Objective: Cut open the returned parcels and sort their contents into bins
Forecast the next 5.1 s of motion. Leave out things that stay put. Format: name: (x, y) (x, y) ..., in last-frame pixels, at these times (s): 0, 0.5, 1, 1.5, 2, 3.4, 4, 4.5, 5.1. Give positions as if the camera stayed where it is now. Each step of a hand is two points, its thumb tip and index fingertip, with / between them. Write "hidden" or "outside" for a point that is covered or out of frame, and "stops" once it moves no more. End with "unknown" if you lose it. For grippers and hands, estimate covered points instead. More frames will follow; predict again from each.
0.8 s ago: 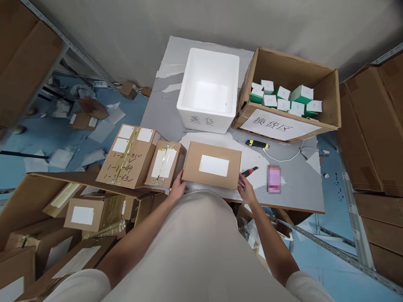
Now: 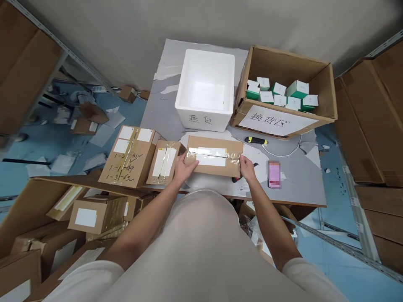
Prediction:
red and black utility knife: (237, 178) (244, 168) (172, 138) (154, 132) (187, 130) (272, 151) (262, 163) (287, 157) (277, 145)
left hand: (198, 162)/(188, 152) (206, 170)/(206, 161) (208, 172)/(207, 160) (208, 171)/(206, 160) (208, 170)/(206, 160) (215, 171)/(211, 142) (214, 171)/(211, 143) (219, 167)/(206, 147) (209, 174)/(203, 174)
right hand: (243, 156)/(237, 159) (240, 174)/(249, 170) (221, 157)/(208, 150) (217, 152)/(200, 149) (233, 155)/(219, 152) (252, 175)/(251, 162) (259, 187)/(254, 173) (250, 169)/(249, 167) (240, 154)/(239, 151)

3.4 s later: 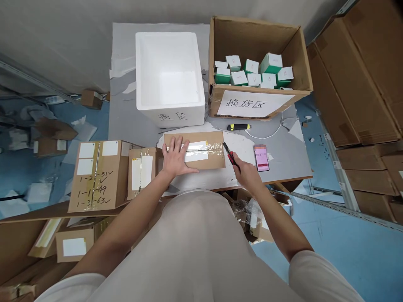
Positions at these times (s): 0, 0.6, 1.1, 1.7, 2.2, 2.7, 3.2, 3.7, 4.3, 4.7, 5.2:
small taped cardboard parcel with white labels: (195, 151) (194, 152) (200, 153) (201, 157) (202, 157) (206, 156) (200, 158) stops
red and black utility knife: (231, 157) (237, 171) (234, 160) (221, 144) (233, 180) (239, 148) (240, 170) (239, 168) (243, 168) (238, 169) (243, 177)
left hand: (198, 170)/(188, 141) (197, 170)/(189, 141) (201, 166)/(183, 147) (192, 175)/(187, 175) (192, 141)/(182, 128) (183, 167)/(173, 162) (199, 172)/(189, 147) (201, 178)/(190, 148) (201, 177)/(190, 147) (201, 176)/(190, 148) (200, 173)/(189, 147)
right hand: (236, 167)/(234, 153) (245, 178)/(238, 165) (233, 161)/(233, 158) (221, 147)/(221, 143) (233, 179)/(233, 178) (236, 152)/(238, 149) (239, 174)/(242, 161) (239, 175)/(242, 161) (242, 176)/(245, 162) (240, 177)/(240, 163) (245, 186)/(240, 171)

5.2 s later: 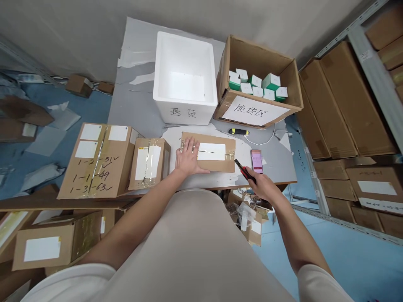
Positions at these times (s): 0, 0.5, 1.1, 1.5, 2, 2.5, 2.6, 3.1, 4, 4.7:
small taped cardboard parcel with white labels: (208, 154) (207, 153) (205, 169) (205, 169) (207, 155) stops
red and black utility knife: (246, 174) (237, 167) (238, 163) (234, 180) (238, 154) (197, 153) (195, 152) (195, 154) (250, 157) (244, 163)
left hand: (208, 167)/(199, 142) (189, 174)/(176, 158) (178, 169)/(177, 163) (180, 192)/(181, 183) (190, 164)/(184, 154) (202, 173)/(201, 165) (202, 172)/(201, 165) (201, 171)/(200, 164) (201, 171)/(201, 163) (212, 174)/(205, 149)
right hand: (250, 180)/(244, 168) (236, 168)/(236, 165) (237, 164)/(237, 162) (236, 182)/(235, 179) (239, 156)/(238, 152) (203, 158)/(197, 150) (202, 157)/(198, 150) (209, 157)/(198, 150) (263, 162)/(252, 157) (247, 170)/(244, 158)

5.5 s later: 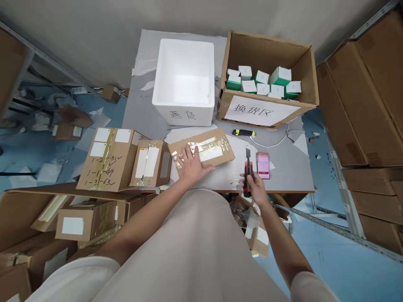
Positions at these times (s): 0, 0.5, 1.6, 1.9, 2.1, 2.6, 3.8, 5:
small taped cardboard parcel with white labels: (201, 152) (205, 154) (206, 156) (205, 158) (205, 159) (206, 159) (208, 160) (204, 161)
red and black utility knife: (247, 173) (230, 144) (245, 160) (243, 172) (244, 174) (248, 184) (236, 180) (236, 180)
left hand: (211, 166)/(196, 146) (189, 173)/(186, 164) (197, 168)/(192, 147) (206, 176)/(202, 148) (206, 177)/(202, 148) (206, 176)/(201, 148) (190, 173)/(178, 156) (200, 180)/(203, 171)
right hand: (248, 176)/(247, 171) (227, 145)/(226, 144) (242, 162)/(243, 157) (243, 175)/(245, 163) (243, 177)/(242, 164) (245, 188)/(242, 174) (233, 167)/(234, 164) (216, 144)/(214, 143)

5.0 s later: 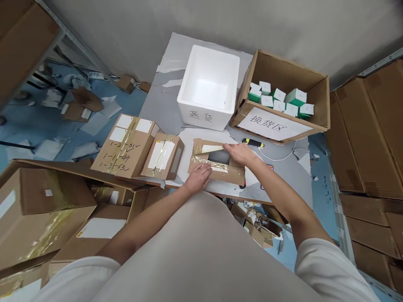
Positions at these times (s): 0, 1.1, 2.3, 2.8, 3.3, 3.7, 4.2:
small taped cardboard parcel with white labels: (217, 163) (220, 168) (221, 163) (221, 159) (217, 161) (244, 203) (244, 203)
white book with blue and yellow cover art: hidden hidden hidden hidden hidden (219, 130) (209, 144)
translucent white foam wrap: (219, 157) (219, 157) (219, 157) (219, 157) (219, 157) (224, 122) (211, 138)
left hand: (210, 180)/(214, 172) (191, 170)/(199, 145) (194, 173)/(206, 141) (194, 171)/(206, 140) (212, 158)/(211, 131) (198, 135)/(199, 129) (187, 143)/(190, 139)
right hand: (231, 148)/(228, 147) (205, 190)/(201, 183) (242, 184)/(239, 150) (232, 154)/(231, 147) (239, 144)/(233, 145) (299, 122)/(310, 103) (228, 146)/(229, 138)

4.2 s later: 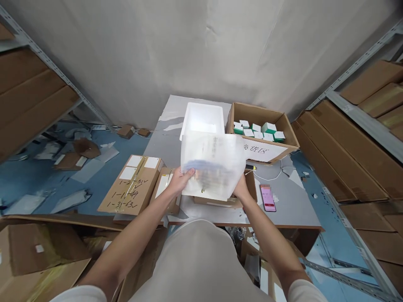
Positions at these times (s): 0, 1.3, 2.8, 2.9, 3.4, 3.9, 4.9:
white book with blue and yellow cover art: (212, 168) (247, 156) (225, 171) (228, 169) (230, 172) (217, 162) (207, 128)
translucent white foam wrap: (213, 163) (175, 155) (175, 163) stops
left hand: (195, 169)/(195, 166) (174, 159)/(157, 148) (195, 190)/(211, 190) (201, 195)/(204, 188) (200, 190)/(203, 187) unknown
right hand: (227, 167)/(226, 161) (259, 168)/(259, 163) (251, 149)/(252, 150) (254, 145)/(251, 146) (262, 143)/(251, 141) (241, 143)/(240, 140) (231, 128)/(231, 127)

